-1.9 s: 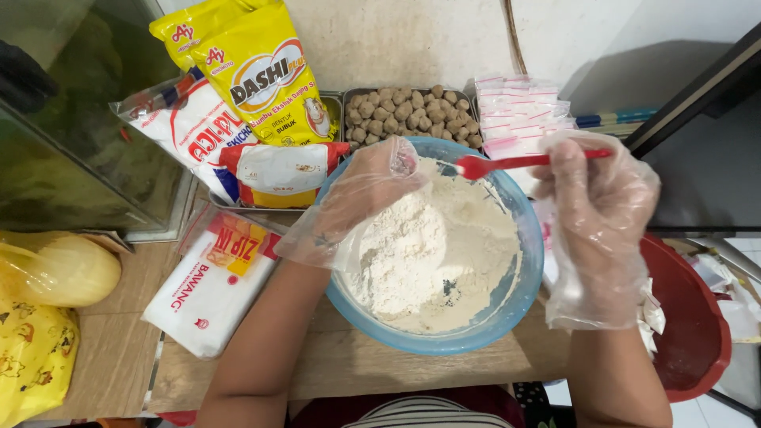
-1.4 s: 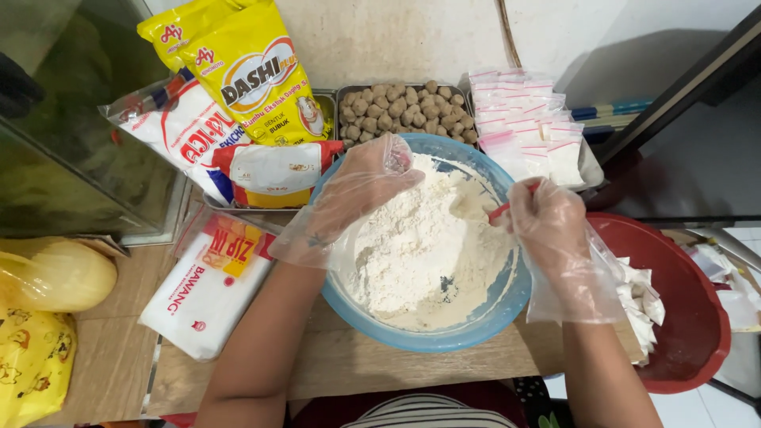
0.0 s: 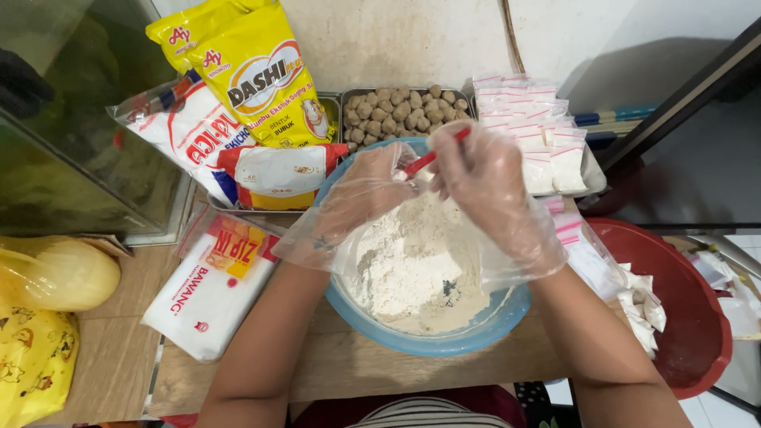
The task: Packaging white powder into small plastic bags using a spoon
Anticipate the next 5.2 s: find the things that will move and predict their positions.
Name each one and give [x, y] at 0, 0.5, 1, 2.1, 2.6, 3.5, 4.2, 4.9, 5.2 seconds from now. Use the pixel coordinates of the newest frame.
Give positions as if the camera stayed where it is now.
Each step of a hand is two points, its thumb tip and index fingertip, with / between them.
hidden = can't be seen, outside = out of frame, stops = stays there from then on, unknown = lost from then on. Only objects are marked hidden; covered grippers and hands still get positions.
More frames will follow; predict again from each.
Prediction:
red plastic spoon: [430, 156] [479, 159] [509, 209] [524, 182] [479, 163] [455, 184] [502, 186] [546, 159] [533, 150]
small clear zip bag: [407, 170] [406, 170] [411, 181] [410, 199] [416, 200] [411, 198] [411, 203] [426, 193] [428, 184]
left hand: [424, 189]/[414, 169] [417, 185]/[413, 167] [428, 192]/[424, 175] [415, 215]/[419, 167] [421, 219]/[429, 171] [413, 219]/[422, 181] [413, 182]/[424, 167] [429, 168]/[425, 180] [421, 160]/[421, 163]
right hand: [443, 141]/[436, 149] [500, 148]/[491, 151] [519, 184]/[521, 202] [542, 155]/[539, 165] [496, 139]/[488, 153] [470, 165]/[459, 178] [510, 168]/[504, 182] [575, 138]/[563, 152] [571, 132]/[561, 141]

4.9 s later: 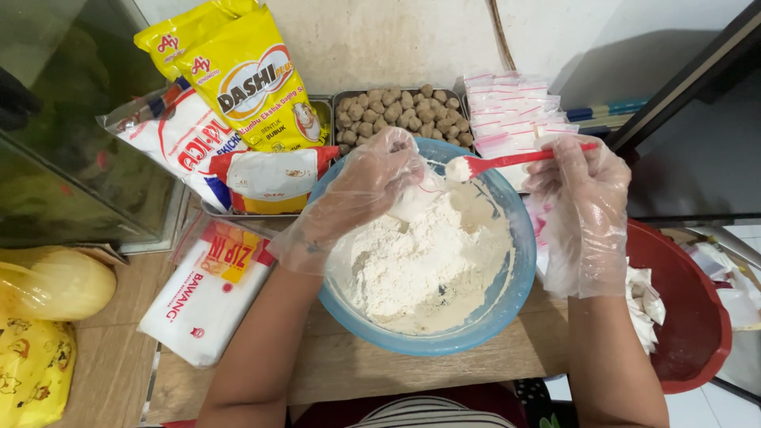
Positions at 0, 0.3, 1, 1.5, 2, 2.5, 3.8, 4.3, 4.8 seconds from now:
red plastic spoon: [523, 158] [509, 150] [464, 201] stops
small clear zip bag: [416, 194] [418, 184] [419, 175] [431, 195] [433, 201] [411, 206] [425, 223] [435, 232] [429, 229]
left hand: [418, 168]/[416, 180] [410, 160]/[411, 163] [417, 158]/[408, 148] [418, 161]/[423, 154] [427, 167]/[426, 178] [412, 168]/[413, 165] [417, 196]/[410, 194] [434, 211]/[430, 200] [432, 201]/[422, 198]
right hand: [563, 135]/[552, 149] [559, 128]/[550, 138] [466, 157]/[464, 146] [437, 168]/[433, 162] [449, 165]/[450, 163] [435, 181]/[421, 144] [444, 199]/[440, 194] [440, 206]/[434, 203] [441, 205]/[431, 192]

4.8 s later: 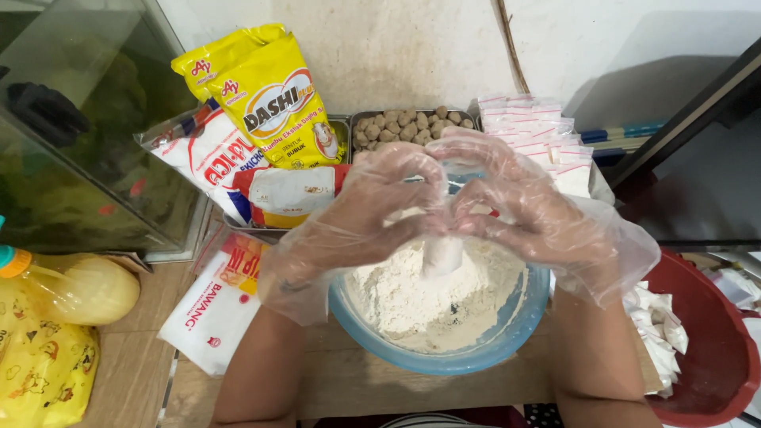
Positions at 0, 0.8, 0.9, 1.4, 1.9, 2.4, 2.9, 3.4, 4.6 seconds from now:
small clear zip bag: [444, 247] [442, 248] [439, 241] [437, 222] [420, 213] [428, 220] [433, 205] [428, 209] [430, 201]
left hand: [447, 221]/[437, 218] [445, 222]/[437, 215] [442, 229]/[427, 225] [422, 201]/[417, 199] [413, 188]/[417, 192] [413, 193]/[418, 204] [415, 178]/[418, 192] [427, 175]/[425, 196] [431, 181]/[435, 165]
right hand: [456, 225]/[446, 212] [457, 226]/[453, 221] [457, 221]/[457, 220] [460, 200]/[456, 195] [461, 188]/[452, 181] [458, 204]/[453, 196] [455, 190]/[457, 178] [450, 189]/[441, 169] [447, 185]/[441, 161]

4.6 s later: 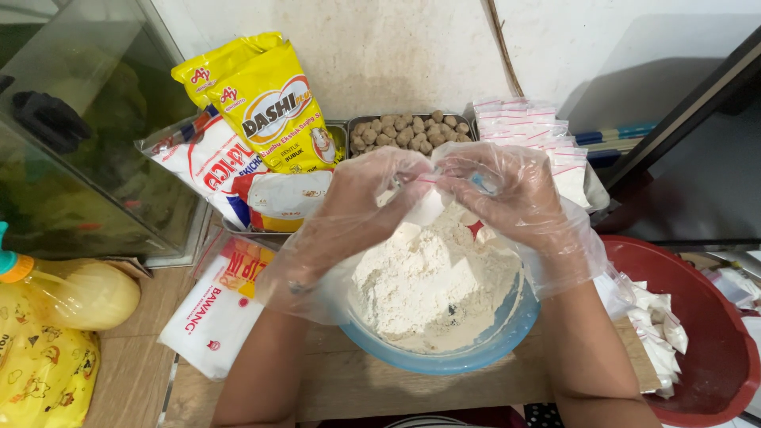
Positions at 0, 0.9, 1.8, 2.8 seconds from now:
left hand: [426, 182]/[430, 166] [414, 175]/[405, 196] [407, 167]/[421, 187] [425, 173]/[425, 186]
right hand: [441, 185]/[436, 162] [443, 165]/[435, 172] [438, 179]/[439, 181] [465, 187]/[468, 187]

